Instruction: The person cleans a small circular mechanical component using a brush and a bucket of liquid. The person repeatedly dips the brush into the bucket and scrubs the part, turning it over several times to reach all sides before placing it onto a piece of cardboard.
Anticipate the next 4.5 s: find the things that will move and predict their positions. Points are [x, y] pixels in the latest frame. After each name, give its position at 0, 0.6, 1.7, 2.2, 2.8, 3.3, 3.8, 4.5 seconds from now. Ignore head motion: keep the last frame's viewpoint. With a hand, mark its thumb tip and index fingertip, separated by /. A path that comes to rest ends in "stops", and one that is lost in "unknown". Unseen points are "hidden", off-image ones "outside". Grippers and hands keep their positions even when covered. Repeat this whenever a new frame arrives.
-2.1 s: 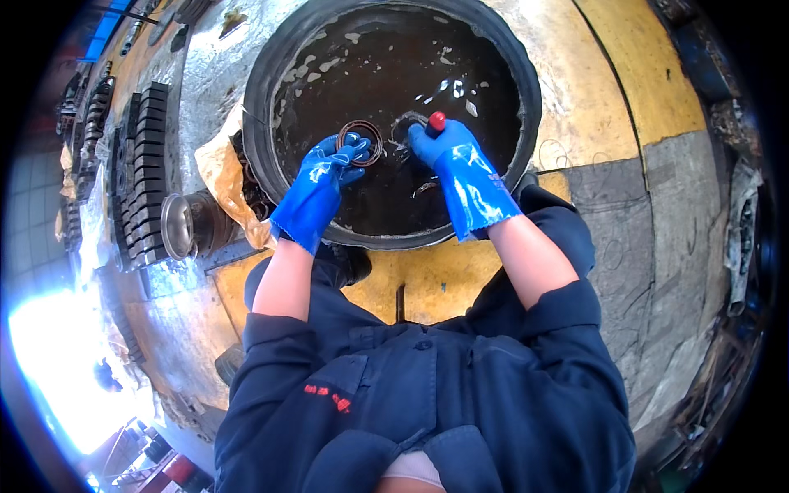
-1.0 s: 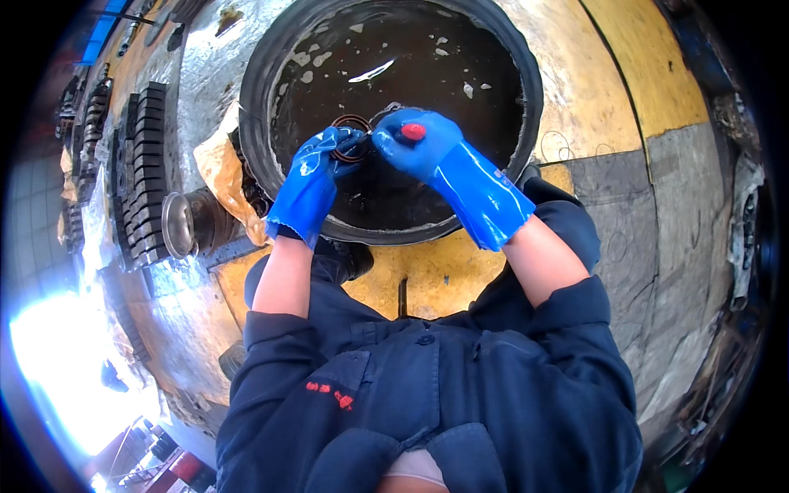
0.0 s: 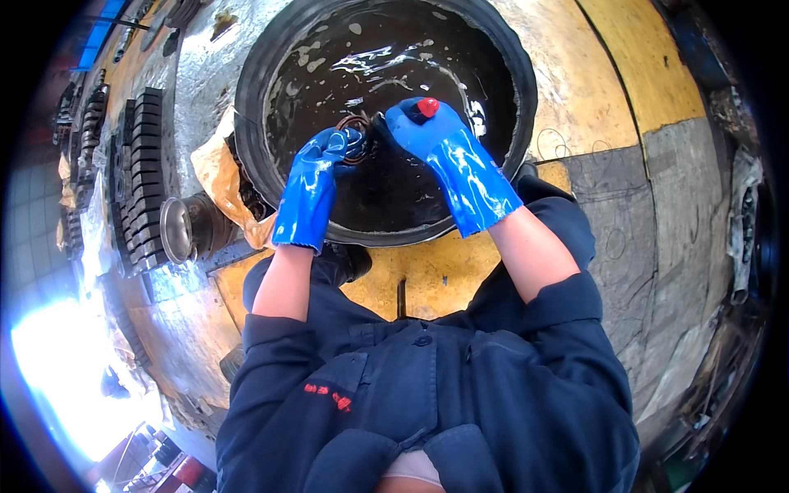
paintbrush with red-tipped handle: [407, 115] [413, 111] [392, 132] [433, 105] [444, 109] [445, 105] [472, 86] [445, 96]
brown seal ring: [353, 139] [349, 135] [347, 132] [367, 117] [307, 112] hidden hidden hidden
left hand: [337, 139]/[346, 133] [338, 132]/[350, 130] [345, 131]/[355, 130] [369, 142]/[372, 128] [307, 127]/[309, 118] [211, 183]/[206, 178] [388, 157]/[387, 136] [415, 185]/[414, 179]
right hand: [388, 117]/[393, 124] [395, 108]/[392, 113] [374, 137]/[385, 138] [414, 102]/[416, 101] [425, 103]/[428, 99] [426, 101]/[428, 98] [455, 79]/[452, 89] [433, 95]/[441, 99]

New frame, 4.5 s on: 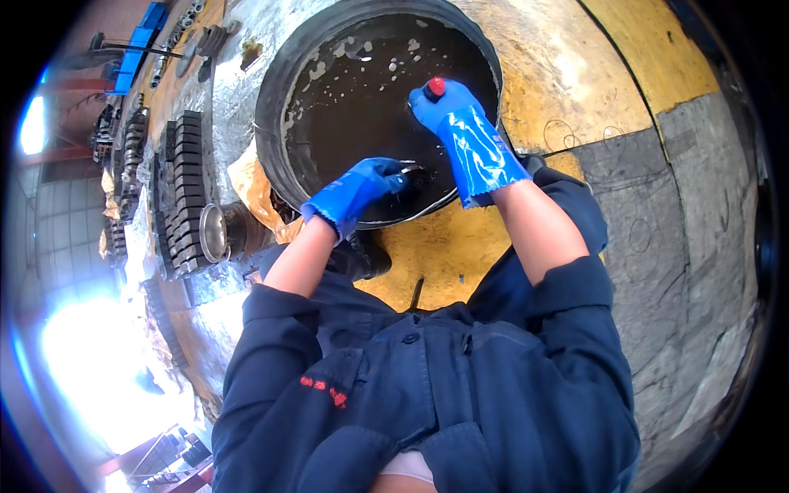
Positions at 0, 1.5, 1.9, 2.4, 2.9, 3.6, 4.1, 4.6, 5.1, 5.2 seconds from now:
paintbrush with red-tipped handle: [428, 95] [391, 131] [367, 140] [368, 131] [382, 122] [374, 138] [384, 138] [395, 136] [400, 131] [414, 117]
brown seal ring: [412, 176] [356, 149] [351, 153] [356, 148] [358, 145] [359, 141] [369, 141] [363, 132] [368, 148] [357, 143]
left hand: [408, 178]/[412, 174] [350, 147]/[352, 145] [345, 149]/[354, 146] [346, 146]/[353, 145] [348, 143]/[349, 141] [351, 145]/[348, 137] [356, 148]/[354, 136] [349, 135]/[358, 134] [359, 145]/[365, 144] [346, 140]/[354, 140]
right hand: [414, 95]/[426, 98] [383, 130]/[396, 131] [352, 143]/[355, 136] [357, 133]/[359, 128] [364, 123]/[370, 118] [360, 139]/[367, 134] [374, 128]/[366, 140] [373, 135]/[384, 144] [396, 135]/[403, 131] [399, 123]/[407, 120]

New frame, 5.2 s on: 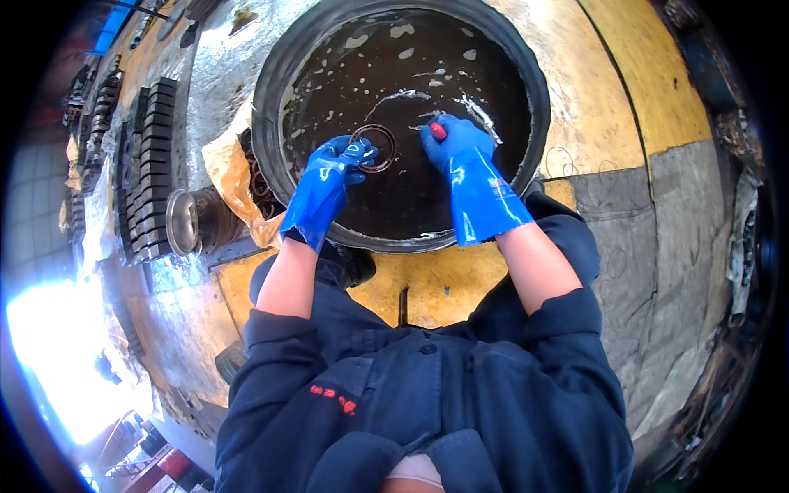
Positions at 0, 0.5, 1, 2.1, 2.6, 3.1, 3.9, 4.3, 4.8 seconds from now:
paintbrush with red-tipped handle: [436, 129] [406, 135] [420, 136] [412, 147] [413, 140] [387, 178] [418, 138] [426, 140] [407, 158]
brown seal ring: [372, 148] [367, 145] [366, 140] [379, 141] [359, 141] [361, 144] [367, 143] [361, 125] [383, 147]
left hand: [363, 145]/[367, 143] [361, 143]/[362, 142] [362, 140]/[361, 137] [373, 147]/[375, 143] [353, 140]/[356, 139] [356, 138]/[362, 139] [367, 141]/[365, 137] [345, 127]/[350, 118] [370, 132]/[384, 150]
right hand: [420, 134]/[426, 130] [395, 137]/[399, 135] [403, 129]/[402, 139] [391, 151]/[388, 156] [391, 142]/[390, 148] [384, 173]/[382, 167] [402, 136]/[403, 144] [403, 142]/[408, 152] [407, 156]/[408, 154]

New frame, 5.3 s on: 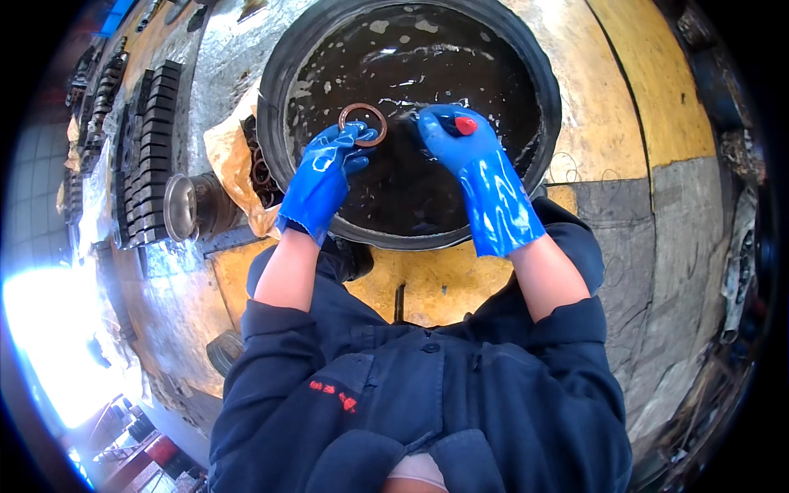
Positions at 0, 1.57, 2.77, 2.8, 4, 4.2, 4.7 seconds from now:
paintbrush with red-tipped handle: [445, 126] [427, 134] [467, 106] [477, 108] [492, 101] [491, 100] [478, 97]
brown seal ring: [362, 124] [379, 124] hidden hidden hidden hidden hidden
left hand: [348, 134]/[362, 129] [377, 134]/[372, 125] [231, 155]/[219, 150] [232, 150]/[219, 143] [369, 161]/[366, 135] [391, 168]/[397, 148] [410, 202]/[424, 181]
right hand: [418, 125]/[417, 122] [412, 125]/[412, 128] [461, 97]/[463, 92] [465, 97]/[466, 92] [482, 91]/[473, 98] [481, 92]/[473, 100] [463, 86]/[460, 98]

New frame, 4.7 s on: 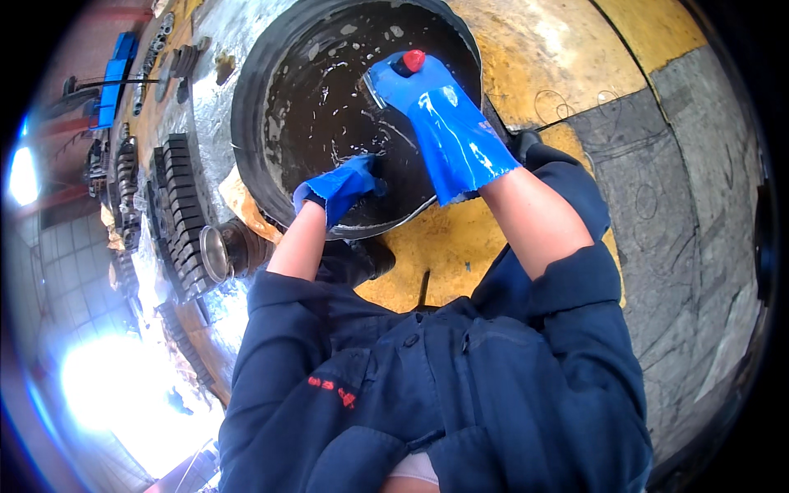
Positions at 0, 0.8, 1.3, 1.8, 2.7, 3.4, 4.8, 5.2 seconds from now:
paintbrush with red-tipped handle: [393, 74] [394, 104] [342, 138] [376, 120] [376, 129] [372, 139] [378, 119] [390, 125]
black seal ring: hidden [354, 183] [344, 172] [336, 158] [332, 145] [351, 149] [327, 136] [326, 142]
left hand: [388, 191]/[398, 168] [352, 186]/[352, 176] [329, 168]/[338, 156] [327, 156]/[334, 152] [326, 147]/[325, 140] [343, 151]/[333, 126] [322, 143]/[328, 136] [318, 141]/[327, 136]
right hand: [371, 72]/[380, 82] [383, 109]/[395, 110] [322, 153]/[330, 152] [353, 128]/[361, 124] [357, 134]/[369, 142] [375, 159]/[382, 145] [359, 121]/[372, 129] [374, 128]/[390, 132]

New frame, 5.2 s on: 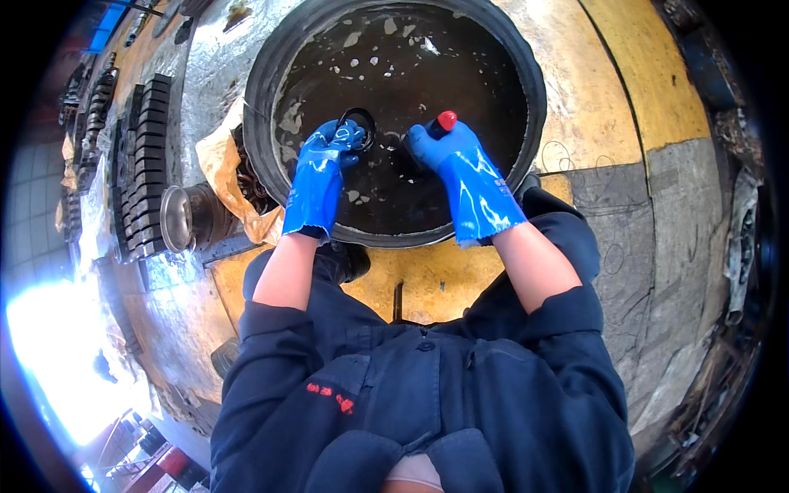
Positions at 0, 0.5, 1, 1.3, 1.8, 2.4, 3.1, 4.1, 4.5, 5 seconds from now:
paintbrush with red-tipped handle: [427, 136] [392, 146] [416, 130] [400, 131] [420, 135] [420, 128] [407, 147] [422, 132] [408, 132] [422, 126]
black seal ring: [356, 131] [360, 131] [361, 139] [372, 134] [364, 131] [362, 120] [385, 144] [363, 122] [357, 126] [369, 122]
left hand: [351, 127]/[356, 124] [356, 129]/[362, 131] [355, 131]/[362, 133] [367, 138]/[363, 129] [356, 131]/[356, 128] [348, 127]/[357, 124] [383, 149]/[393, 128] [356, 128]/[355, 121] [352, 126]/[355, 123] [348, 124]/[363, 117]
right hand: [412, 133]/[422, 141] [371, 153]/[382, 151] [395, 133]/[397, 128] [385, 134]/[392, 132] [402, 136]/[410, 141] [403, 119]/[404, 127] [409, 154]/[408, 145] [411, 118]/[406, 126] [387, 132]/[385, 134] [393, 128]/[401, 136]

